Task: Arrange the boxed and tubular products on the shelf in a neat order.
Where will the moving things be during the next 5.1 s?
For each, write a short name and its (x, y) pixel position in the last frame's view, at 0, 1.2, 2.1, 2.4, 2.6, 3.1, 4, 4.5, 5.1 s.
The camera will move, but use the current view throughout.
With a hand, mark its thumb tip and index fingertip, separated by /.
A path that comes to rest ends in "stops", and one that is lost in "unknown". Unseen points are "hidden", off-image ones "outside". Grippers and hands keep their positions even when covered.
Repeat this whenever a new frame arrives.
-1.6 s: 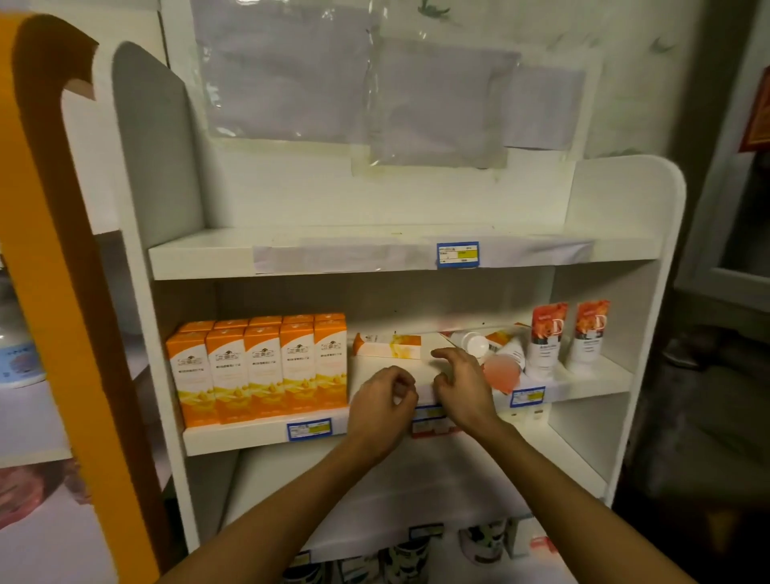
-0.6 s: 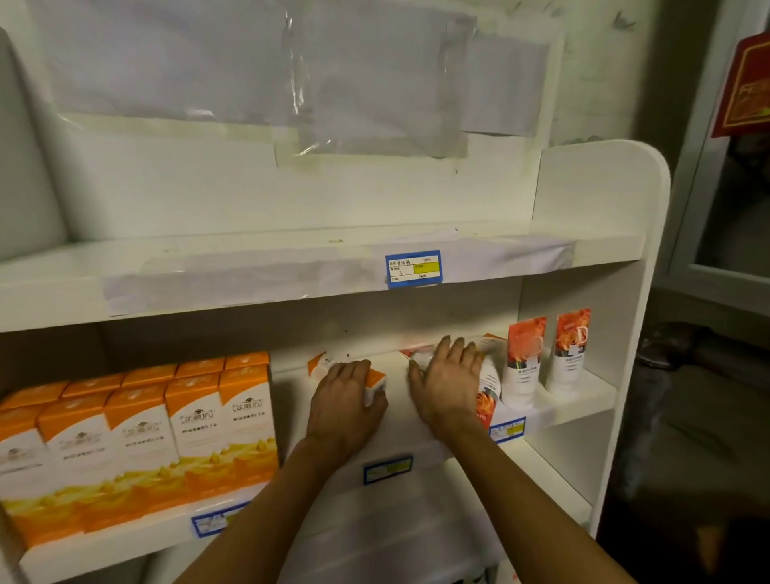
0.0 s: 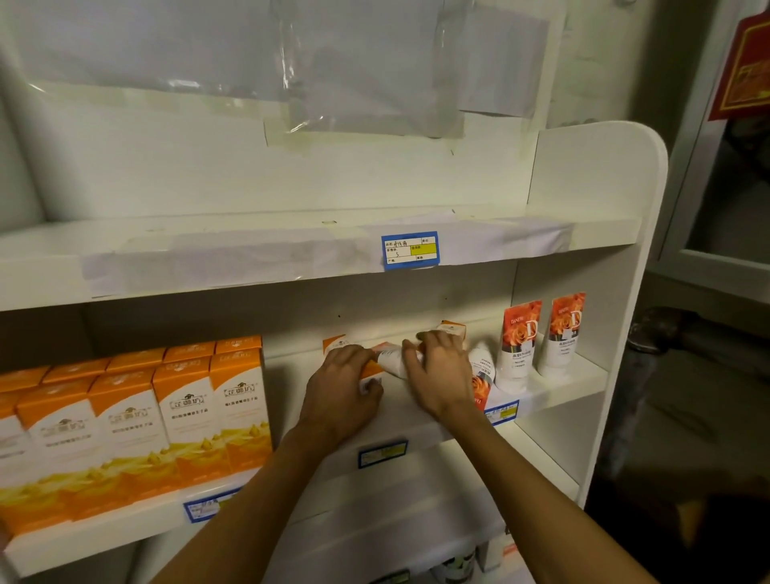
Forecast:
orange and white carton: (353, 356) (346, 355) (365, 364) (355, 378) (346, 367) (340, 365) (333, 391) (307, 432) (232, 472)
orange and white carton: (449, 331) (415, 338) (400, 344) (383, 357) (382, 360) (373, 369) (372, 384) (343, 393) (288, 400)
left hand: (380, 378)/(375, 349) (369, 363)/(337, 345) (366, 380)/(357, 363) (365, 390)/(354, 369) (356, 389)/(343, 367) (341, 388)/(332, 368) (337, 416)/(320, 388) (300, 473)/(289, 435) (228, 514)/(210, 477)
right hand: (407, 344)/(417, 337) (418, 344)/(430, 344) (394, 366)/(427, 335) (369, 387)/(403, 346) (358, 393)/(378, 360) (352, 404)/(373, 363) (374, 397)/(387, 371) (347, 404)/(358, 374) (297, 415)/(310, 381)

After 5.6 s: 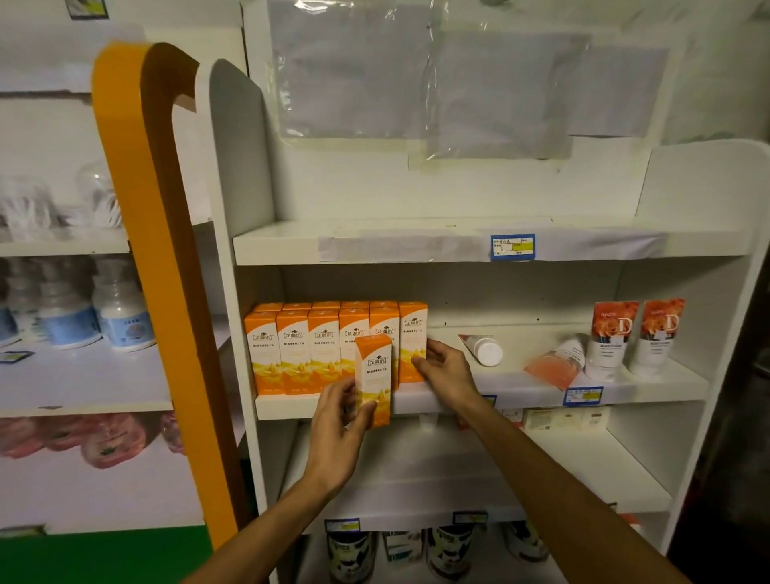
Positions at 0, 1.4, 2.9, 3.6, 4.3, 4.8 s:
orange and white carton: (374, 379) (375, 376) (424, 349) (414, 345) (414, 343) (418, 337)
orange and white carton: (413, 342) (413, 340) (411, 306) stops
left hand: (369, 402)/(360, 378) (371, 401)/(361, 375) (373, 345)/(385, 330) (404, 324)/(394, 287) (404, 326)/(407, 295) (483, 349)/(489, 324)
right hand: (414, 358)/(417, 339) (415, 355)/(424, 335) (426, 349)/(434, 332) (403, 360)/(417, 330) (404, 360)/(417, 330) (507, 370)/(500, 344)

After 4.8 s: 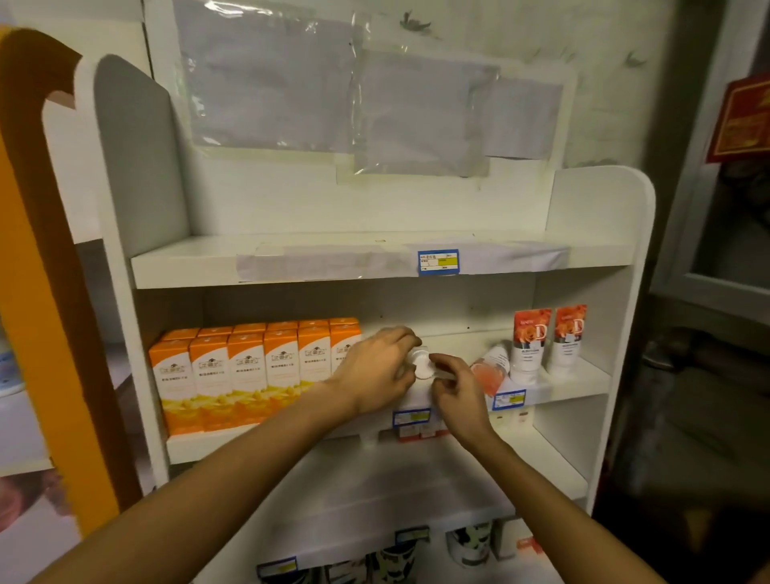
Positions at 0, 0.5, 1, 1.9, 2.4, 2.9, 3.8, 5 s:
orange and white tube: (420, 361) (420, 358) (425, 350) (416, 352) (416, 348) (415, 345) (410, 327) (428, 344)
orange and white tube: (491, 368) (484, 364) (473, 347) (470, 347) (463, 334) (460, 340) (468, 338) (468, 341)
left hand: (415, 364)/(420, 338) (428, 358)/(411, 354) (428, 352)/(412, 341) (415, 351)/(398, 341) (414, 353)/(391, 339) (414, 356)/(397, 332) (416, 349)/(385, 321) (439, 376)/(430, 346)
right hand: (439, 382)/(432, 357) (464, 380)/(469, 366) (452, 364)/(456, 354) (459, 355)/(486, 340) (473, 341)/(482, 316) (465, 321)/(452, 301) (454, 362)/(470, 345) (458, 367)/(469, 345)

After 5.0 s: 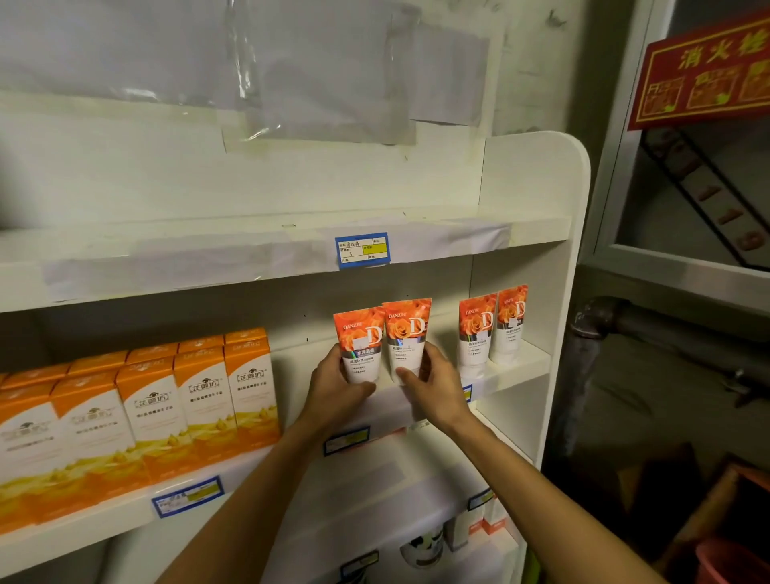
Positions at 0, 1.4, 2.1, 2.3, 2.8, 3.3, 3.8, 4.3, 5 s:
orange and white tube: (361, 346) (351, 355) (353, 356) (353, 357) (353, 356) (353, 356) (352, 357) (353, 357) (347, 355)
orange and white tube: (475, 335) (469, 333) (445, 336) (444, 339) (444, 339) (444, 339) (454, 338) (448, 341) (444, 341)
orange and white tube: (509, 323) (509, 323) (509, 323) (513, 320) (496, 324) (483, 331) (483, 325) stops
right hand: (398, 369)/(408, 342) (447, 346)/(478, 331) (439, 346)/(471, 323) (499, 337)/(538, 318) (478, 341)/(501, 327) (463, 351)/(489, 333) (437, 355)/(478, 329) (433, 368)/(468, 341) (435, 369)/(467, 346)

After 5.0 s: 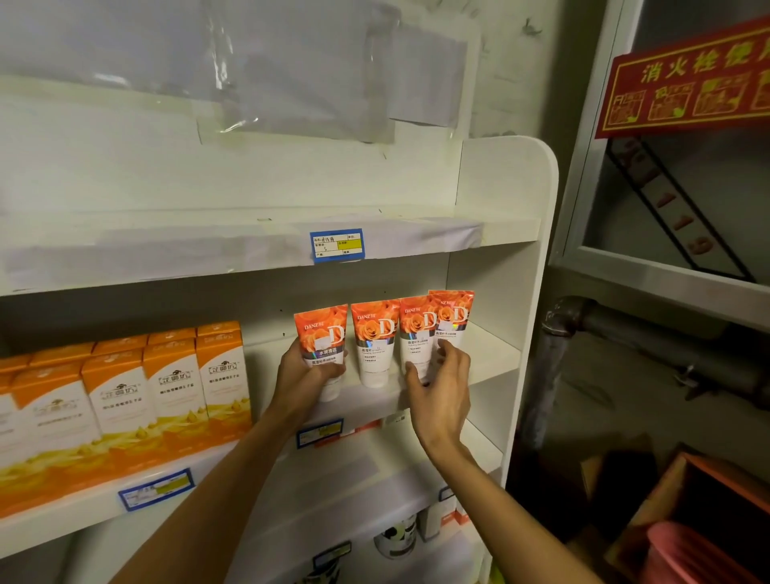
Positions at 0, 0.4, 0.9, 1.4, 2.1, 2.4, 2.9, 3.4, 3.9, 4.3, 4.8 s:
orange and white tube: (451, 319) (451, 319) (451, 319) (451, 319) (450, 324) (454, 325) (453, 324) (453, 329) (460, 334) stops
left hand: (345, 365)/(332, 342) (346, 371)/(330, 345) (337, 371)/(321, 348) (339, 370)/(325, 347) (337, 369)/(325, 348) (338, 368)/(325, 347) (337, 368)/(326, 347) (334, 369)/(322, 350) (340, 346)/(297, 328) (340, 347)/(277, 301) (325, 355)/(316, 294)
right hand: (408, 363)/(440, 341) (352, 356)/(390, 339) (397, 351)/(426, 340) (397, 361)/(428, 345) (430, 340)/(461, 331) (438, 345)/(463, 331) (435, 348)/(459, 330) (441, 360)/(474, 339) (414, 382)/(429, 365) (404, 386)/(407, 374) (374, 351)/(394, 305)

